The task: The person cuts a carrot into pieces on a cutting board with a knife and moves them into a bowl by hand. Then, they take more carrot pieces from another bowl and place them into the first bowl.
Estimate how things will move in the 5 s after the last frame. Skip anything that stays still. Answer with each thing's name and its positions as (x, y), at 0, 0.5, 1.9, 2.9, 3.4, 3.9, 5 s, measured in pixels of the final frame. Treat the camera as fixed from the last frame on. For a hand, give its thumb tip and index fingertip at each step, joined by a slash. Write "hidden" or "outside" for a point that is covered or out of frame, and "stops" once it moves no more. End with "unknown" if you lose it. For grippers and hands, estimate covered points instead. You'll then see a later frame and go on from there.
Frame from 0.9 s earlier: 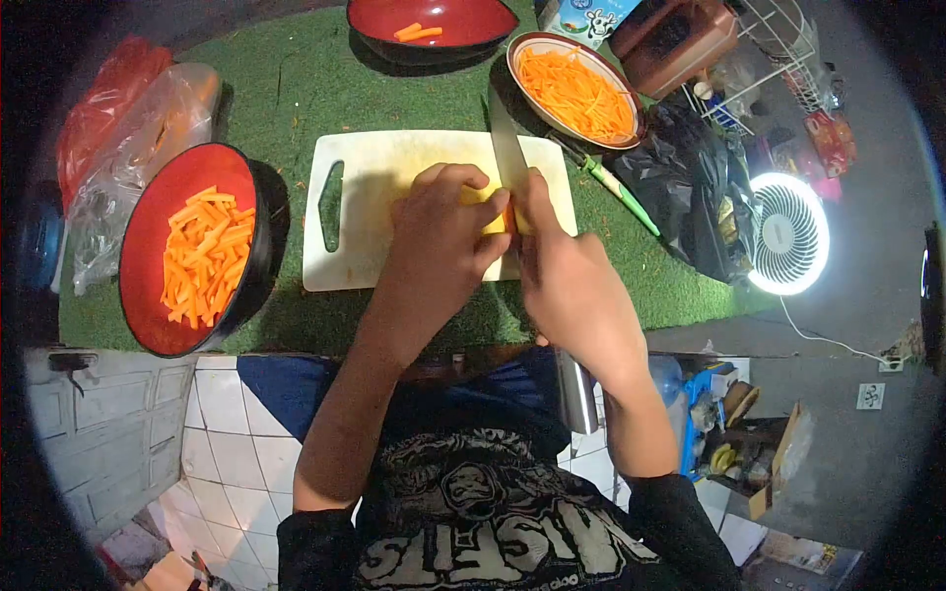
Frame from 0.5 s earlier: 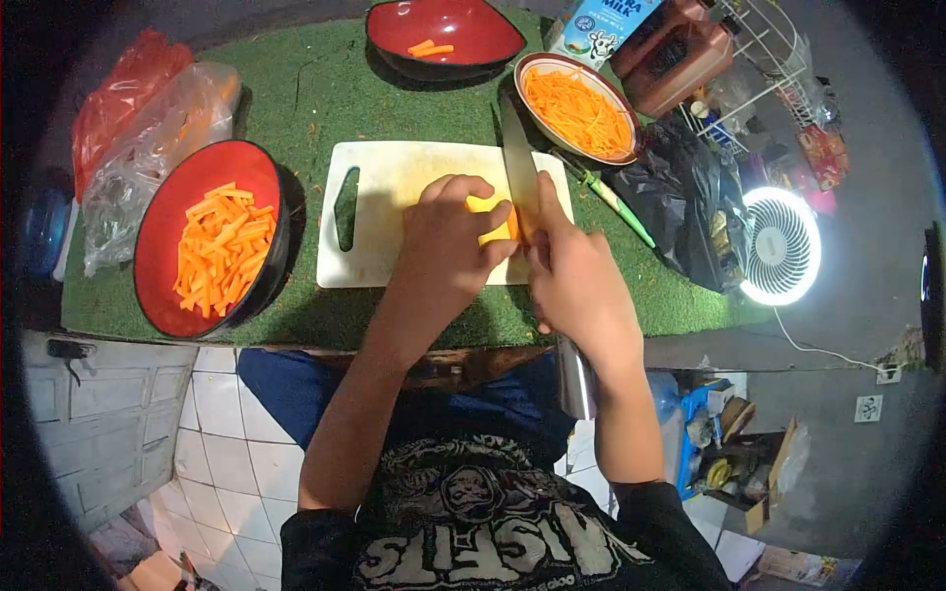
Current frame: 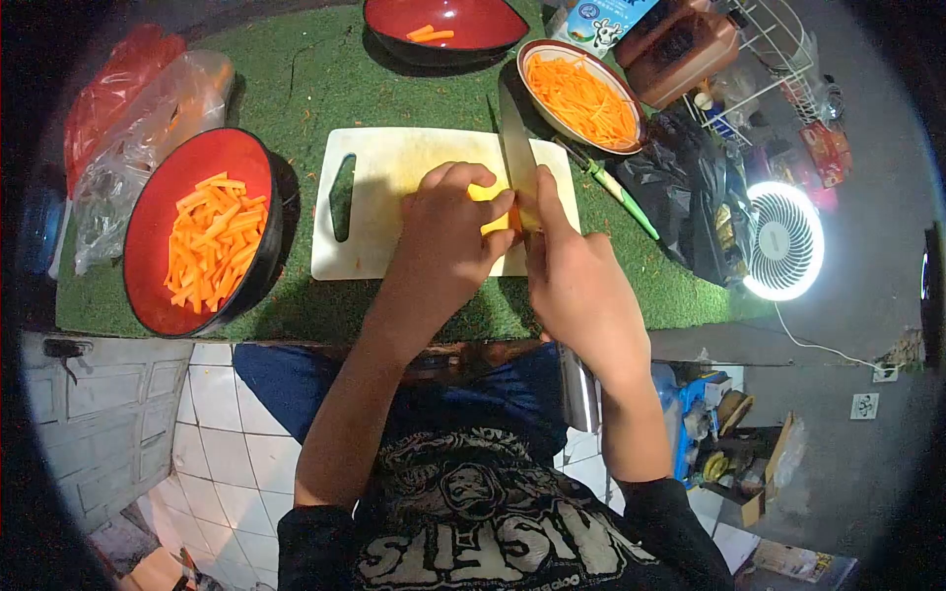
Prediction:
large steel kitchen knife: (528, 199) (527, 184) (510, 181) (620, 181) (364, 149) (272, 140) (284, 88)
carrot slab: (514, 217) (514, 216) hidden hidden hidden hidden (466, 209)
small bunch of cut carrot sticks: hidden hidden hidden hidden (338, 129) (287, 111) (156, 163)
left hand: (507, 239)/(506, 201) (506, 237)/(507, 199) (496, 237)/(495, 212) (515, 217)/(522, 202) (119, 213)/(116, 192) (244, 216)/(266, 85) (146, 194)/(146, 169)
right hand: (530, 252)/(554, 174) (534, 215)/(540, 156) (519, 242)/(529, 166) (627, 231)/(633, 165) (418, 205)/(446, 37) (316, 192)/outside (321, 129)/outside

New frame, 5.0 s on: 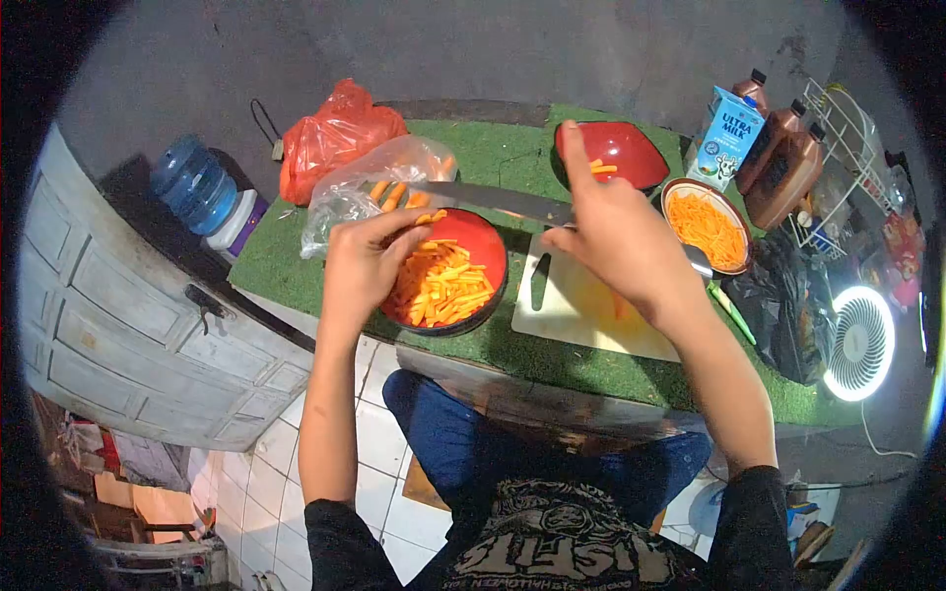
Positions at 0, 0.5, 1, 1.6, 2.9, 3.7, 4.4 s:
large steel kitchen knife: (535, 208) (585, 206) (639, 202) (673, 299) (637, 313) stops
left hand: (421, 233)/(421, 217) (430, 228)/(430, 219) (418, 228)/(418, 208) (613, 314)/(611, 280) (620, 318)/(615, 289) stops
right hand: (552, 237)/(574, 125) (602, 238)/(640, 144) (654, 229)/(688, 159) (685, 336)/(685, 293) (640, 375)/(651, 308) (649, 338)/(652, 285) (646, 350)/(650, 297)

